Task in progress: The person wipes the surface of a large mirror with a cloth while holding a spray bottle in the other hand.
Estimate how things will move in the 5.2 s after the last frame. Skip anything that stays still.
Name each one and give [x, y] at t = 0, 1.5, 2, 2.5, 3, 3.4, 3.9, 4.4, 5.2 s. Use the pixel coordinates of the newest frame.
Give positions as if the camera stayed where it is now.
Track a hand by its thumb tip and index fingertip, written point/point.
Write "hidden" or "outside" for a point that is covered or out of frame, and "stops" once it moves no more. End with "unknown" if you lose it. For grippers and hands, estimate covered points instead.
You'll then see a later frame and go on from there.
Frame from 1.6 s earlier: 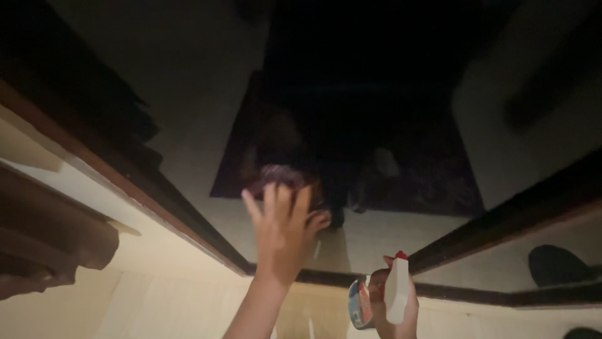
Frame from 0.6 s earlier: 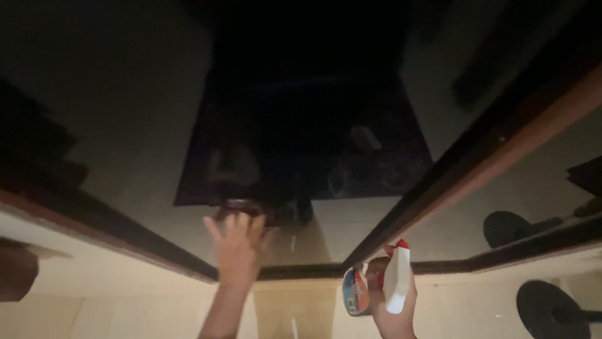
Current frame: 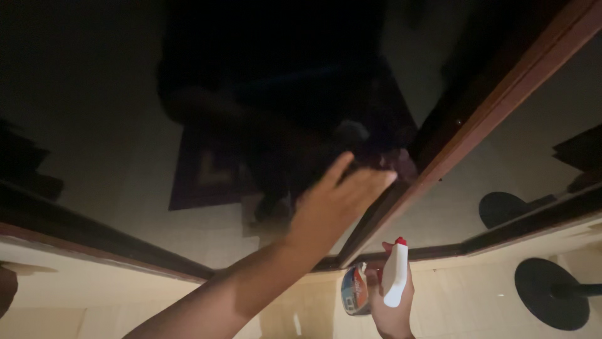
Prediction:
dark maroon checked cloth: [372, 176] [229, 321] [238, 337] outside [296, 331] [314, 324] [382, 237] [377, 200] [379, 182]
spray bottle with white head and red nozzle: [374, 283] [298, 277] [252, 288] [257, 301] [284, 288] [290, 280] [251, 300] [243, 301] [244, 287]
left hand: [337, 197]/[392, 172] [226, 332]/[225, 304] [248, 331]/[229, 278] [270, 316]/[266, 282] [298, 296]/[290, 273] [302, 285]/[294, 266] [259, 296]/[257, 293] [255, 306]/[253, 296] [255, 299]/[257, 281]
right hand: [371, 272]/[387, 246] [286, 276]/[285, 243] [233, 295]/[234, 252] [236, 310]/[248, 263] outside/[307, 306] [315, 326]/[311, 309] [373, 244]/[399, 228] [358, 198]/[377, 188] [374, 195]/[409, 170]

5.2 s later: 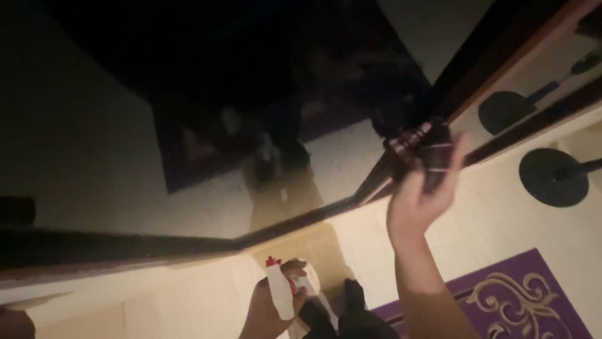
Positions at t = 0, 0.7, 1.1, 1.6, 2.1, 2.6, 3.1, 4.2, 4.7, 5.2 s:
dark maroon checked cloth: [423, 153] [406, 135] [391, 155] [376, 170] [384, 170] [401, 154] [413, 141] [381, 168] [385, 169] [390, 175]
spray bottle with white head and red nozzle: [290, 285] [297, 295] [291, 282] [281, 281] [268, 289] [264, 291] [253, 294] [245, 297] [245, 296] [263, 274]
left hand: [304, 294]/[301, 277] [307, 303]/[306, 285] [303, 290]/[302, 270] [289, 287]/[286, 272] [275, 283]/[272, 275] [277, 286]/[271, 278] [263, 284]/[257, 277] [253, 288]/[245, 272] [256, 286]/[256, 282] [274, 268]/[276, 266]
right hand: [418, 167]/[463, 132] [386, 144]/[430, 124] [367, 162]/[398, 141] [353, 178]/[382, 157] [361, 179]/[390, 160] [371, 161]/[414, 141] [378, 153]/[418, 128] [349, 178]/[370, 156] [358, 181]/[377, 161] [367, 184]/[390, 164]

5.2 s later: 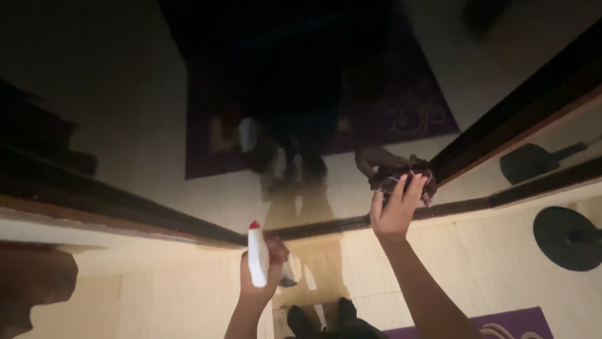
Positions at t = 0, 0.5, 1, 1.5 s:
dark maroon checked cloth: [404, 186] [399, 176] [374, 187] [360, 167]
spray bottle with white head and red nozzle: [268, 261] [272, 266] [274, 280] [263, 292]
left hand: [279, 257]/[281, 255] [285, 256]/[284, 256] [286, 268]/[285, 270] [276, 279]/[275, 281]
right hand: [380, 192]/[406, 174] [369, 184]/[395, 167] [348, 198]/[352, 174] [335, 177]/[346, 155]

